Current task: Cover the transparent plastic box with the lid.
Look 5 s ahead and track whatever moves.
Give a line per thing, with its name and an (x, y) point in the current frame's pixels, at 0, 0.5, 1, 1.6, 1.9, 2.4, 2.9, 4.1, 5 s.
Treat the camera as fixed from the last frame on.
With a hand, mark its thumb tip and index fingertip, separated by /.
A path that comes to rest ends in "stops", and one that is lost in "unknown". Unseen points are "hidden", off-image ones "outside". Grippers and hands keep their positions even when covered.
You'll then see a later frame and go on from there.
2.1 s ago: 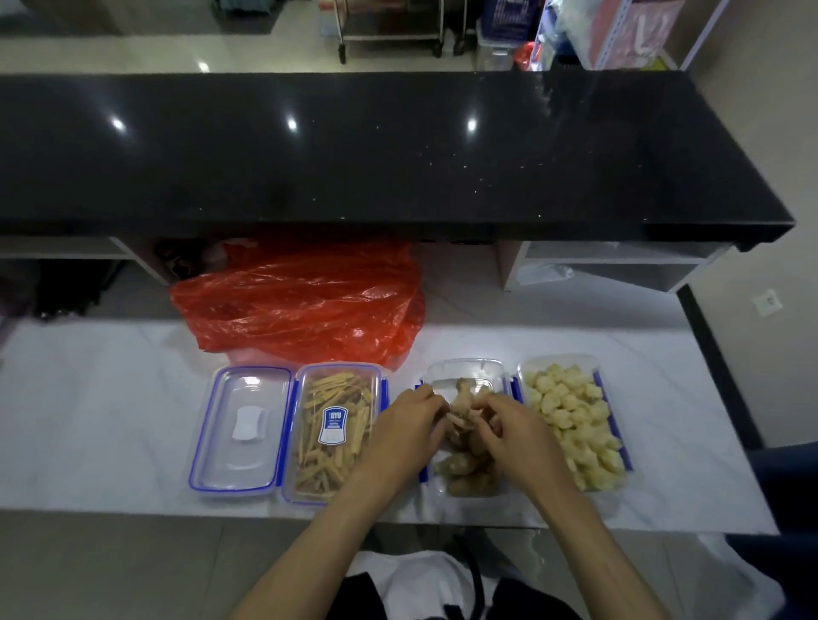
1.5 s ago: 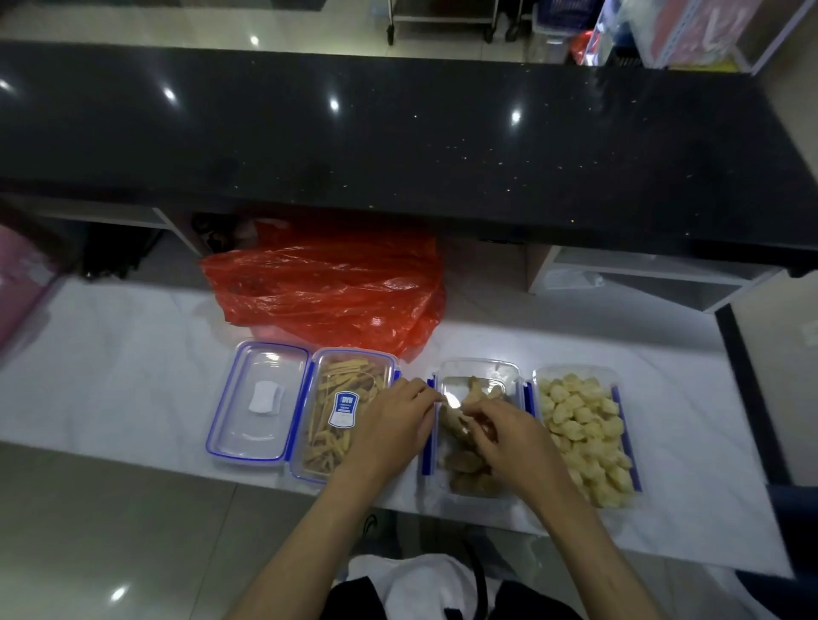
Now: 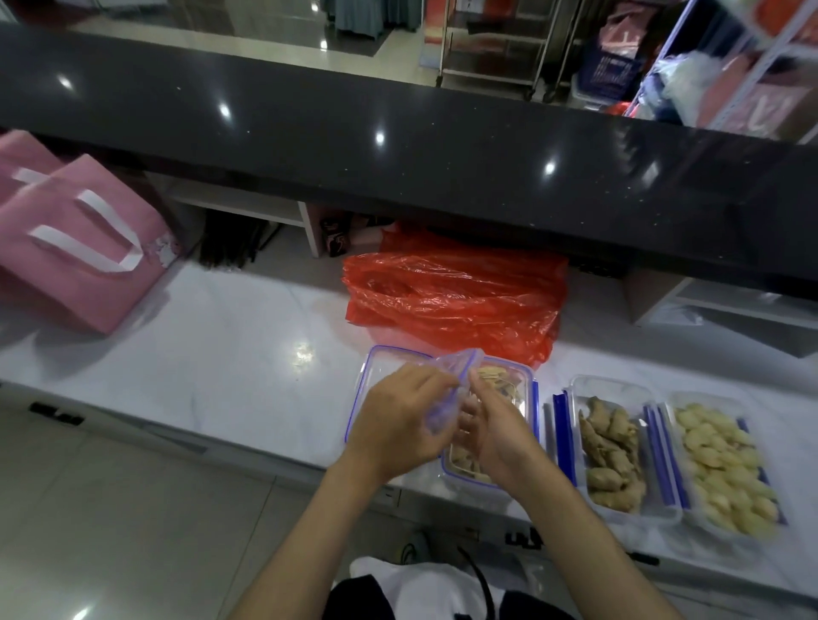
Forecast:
clear plastic box of ginger: (615, 454) (615, 454) (615, 454) (615, 454) (615, 454) (599, 456) (600, 456) (589, 455) (591, 453)
clear lid with blue rim: (450, 387) (580, 414) (642, 445) (622, 444) (615, 444) (607, 448) (605, 448) (592, 448) (592, 447)
left hand: (456, 404)/(456, 384) (544, 411)/(538, 379) (604, 437)/(588, 418) (584, 423)/(564, 414) (576, 410)/(562, 400) (567, 409)/(556, 422) (574, 411)/(556, 422) (560, 416)/(554, 401) (379, 387)/(381, 373)
right hand: (467, 372)/(438, 380) (606, 432)/(602, 411) (676, 455)/(672, 445) (659, 448)/(657, 433) (652, 450)/(649, 436) (645, 442)/(643, 432) (652, 447)/(644, 451) (634, 453)/(640, 442) (496, 435)/(486, 422)

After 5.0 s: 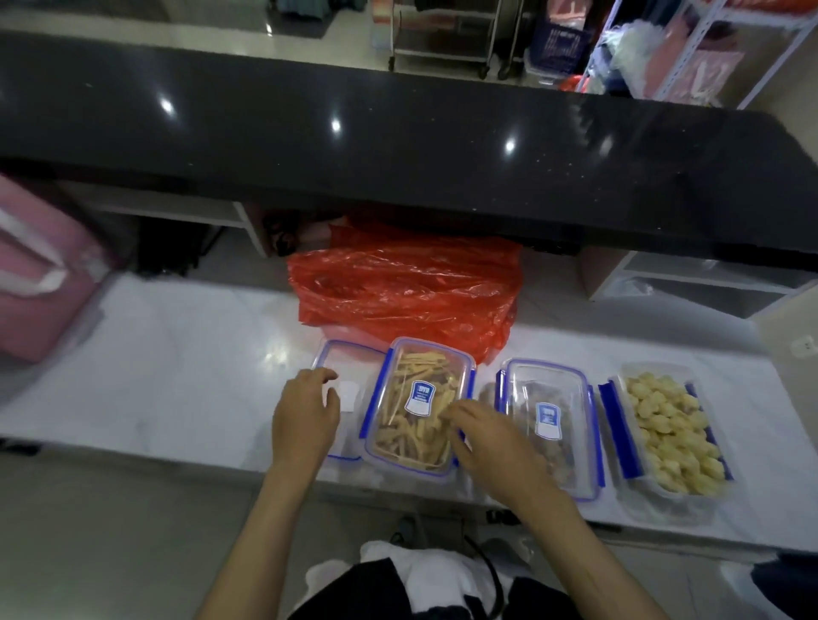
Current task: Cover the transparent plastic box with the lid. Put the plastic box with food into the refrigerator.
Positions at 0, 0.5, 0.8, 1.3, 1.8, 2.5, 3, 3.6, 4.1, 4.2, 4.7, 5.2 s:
clear plastic box of garlic cloves: (671, 432) (671, 432) (671, 432) (671, 432) (671, 432) (671, 432) (671, 432) (674, 435) (675, 432) (678, 433) (693, 441) (773, 504)
clear lid with blue rim: (349, 396) (338, 401) (304, 385) (431, 387) (604, 409) (663, 428) (656, 429) (657, 427) (658, 426) (661, 427) (675, 435) (756, 500)
left hand: (331, 390)/(333, 375) (313, 431)/(295, 433) (275, 391)/(274, 396) (438, 430)/(440, 404) (580, 403)/(576, 366) (652, 428)/(638, 424) (639, 424)/(633, 420) (644, 422)/(619, 405) (652, 421)/(638, 402) (654, 421)/(645, 404) (682, 437)/(653, 418) (751, 509)/(713, 444)
right hand: (450, 427)/(440, 414) (416, 485)/(417, 397) (408, 461)/(416, 396) (476, 377)/(448, 376) (636, 427)/(651, 400) (716, 427)/(700, 413) (707, 432)/(702, 411) (710, 426)/(700, 424) (709, 426)/(697, 423) (711, 427)/(697, 422) (735, 456)/(730, 432) outside

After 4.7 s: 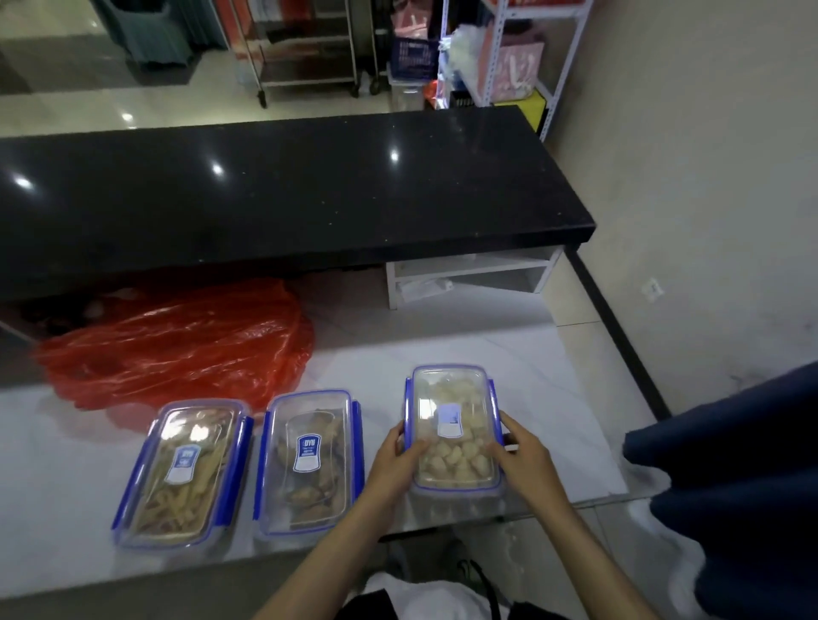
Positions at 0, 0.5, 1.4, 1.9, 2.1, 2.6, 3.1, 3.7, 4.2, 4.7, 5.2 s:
clear plastic box of garlic cloves: (452, 432) (487, 483) outside outside outside outside outside outside outside outside outside
clear lid with blue rim: (451, 427) (479, 478) outside outside outside outside outside outside hidden outside outside
left hand: (431, 435)/(420, 419) (454, 497)/(445, 436) outside outside outside outside outside outside outside outside outside
right hand: (486, 438)/(488, 413) (530, 521)/(550, 495) outside outside outside outside outside outside outside outside outside

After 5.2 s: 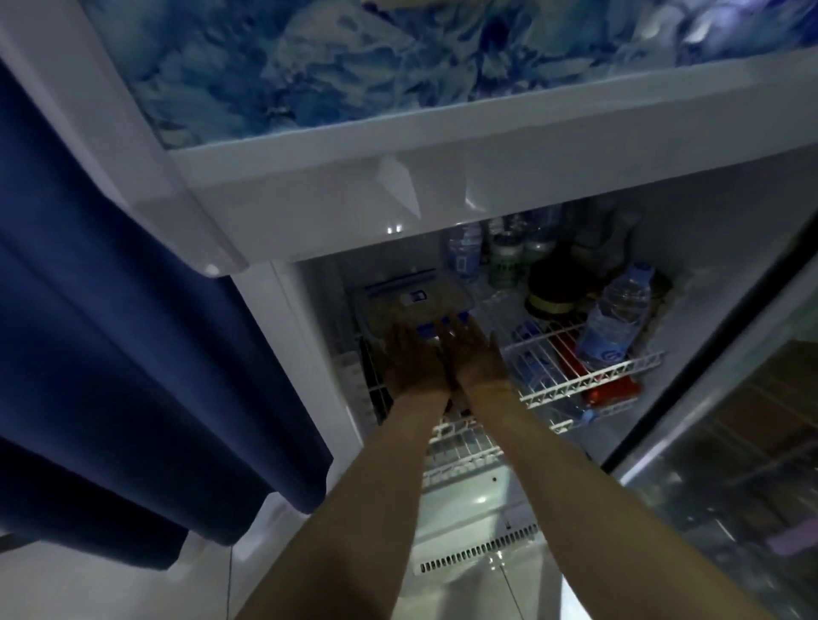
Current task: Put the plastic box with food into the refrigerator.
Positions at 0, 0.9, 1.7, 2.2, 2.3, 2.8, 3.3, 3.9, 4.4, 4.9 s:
clear lid with blue rim: (414, 300) (401, 285) stops
left hand: (427, 348)/(403, 321) (425, 449)/(424, 395) unknown
right hand: (440, 351)/(440, 319) (451, 424)/(439, 390) unknown

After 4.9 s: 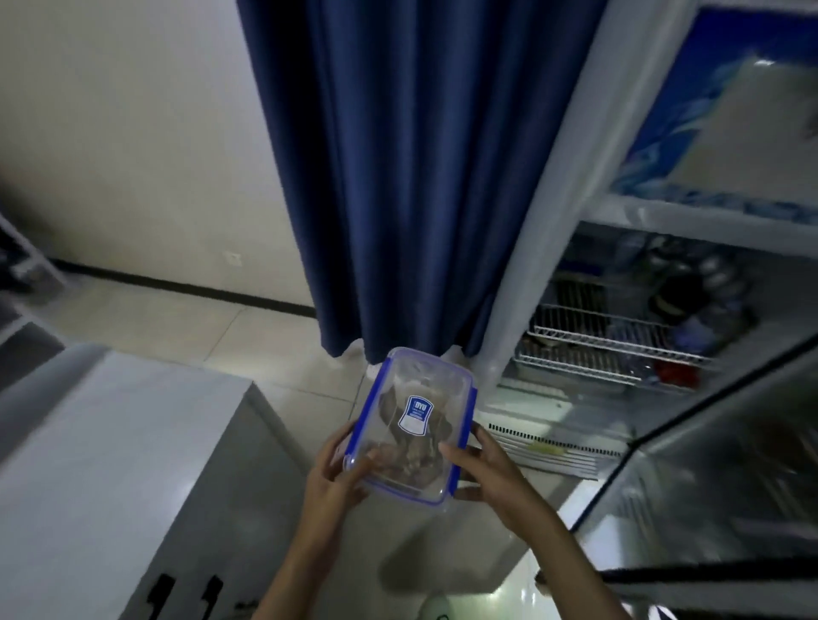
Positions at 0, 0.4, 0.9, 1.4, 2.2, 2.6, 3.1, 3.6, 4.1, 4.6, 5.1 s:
clear plastic box of ginger: (413, 426) (532, 376) (599, 327) (579, 300) (571, 298) stops
lidded plastic box of yellow food strips: outside outside outside outside outside outside outside outside outside outside (274, 467)
clear lid with blue rim: (414, 421) (534, 371) (601, 322) (580, 296) (572, 292) stops
left hand: (384, 453)/(364, 424) (508, 387)/(496, 360) (583, 339)/(572, 340) (569, 314)/(561, 321) (539, 342)/(540, 330) (445, 361)/(446, 348) (233, 570)/(231, 556) outside outside outside (255, 533)/(229, 494)
right hand: (439, 448)/(445, 422) (542, 414)/(551, 398) (615, 353)/(622, 347) (599, 310)/(604, 312) (587, 329)/(589, 317) (518, 367)/(516, 360) (330, 477)/(325, 475) outside outside outside (313, 497)/(324, 474)

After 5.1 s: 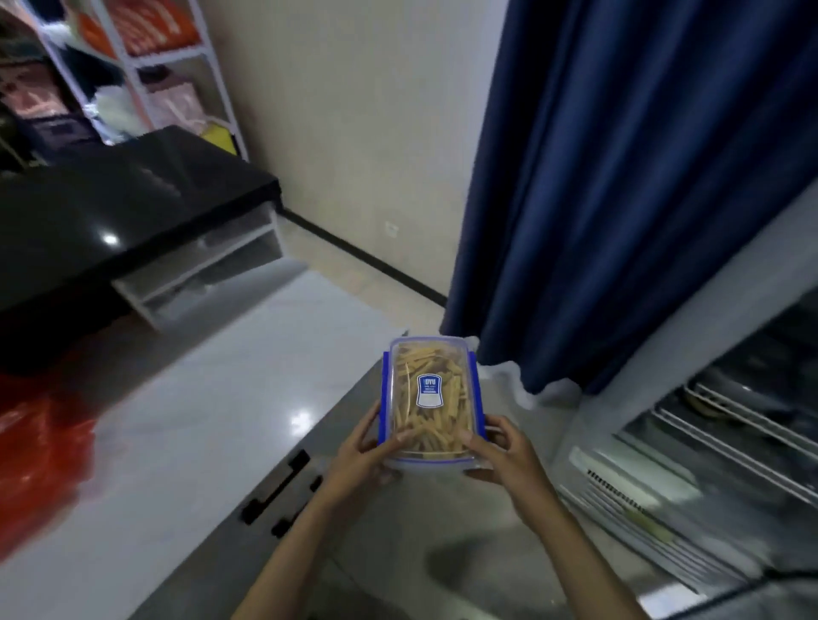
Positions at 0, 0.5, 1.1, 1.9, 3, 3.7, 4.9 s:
lidded plastic box of yellow food strips: (431, 400) (694, 409) outside outside outside stops
left hand: (410, 443)/(393, 405) (681, 425)/(650, 389) outside (728, 418)/(755, 390) (709, 432)/(736, 423) outside (757, 393)/(767, 355)
right hand: (461, 438)/(470, 424) (710, 460)/(719, 449) outside outside (810, 490)/outside outside (738, 432)/(751, 408)

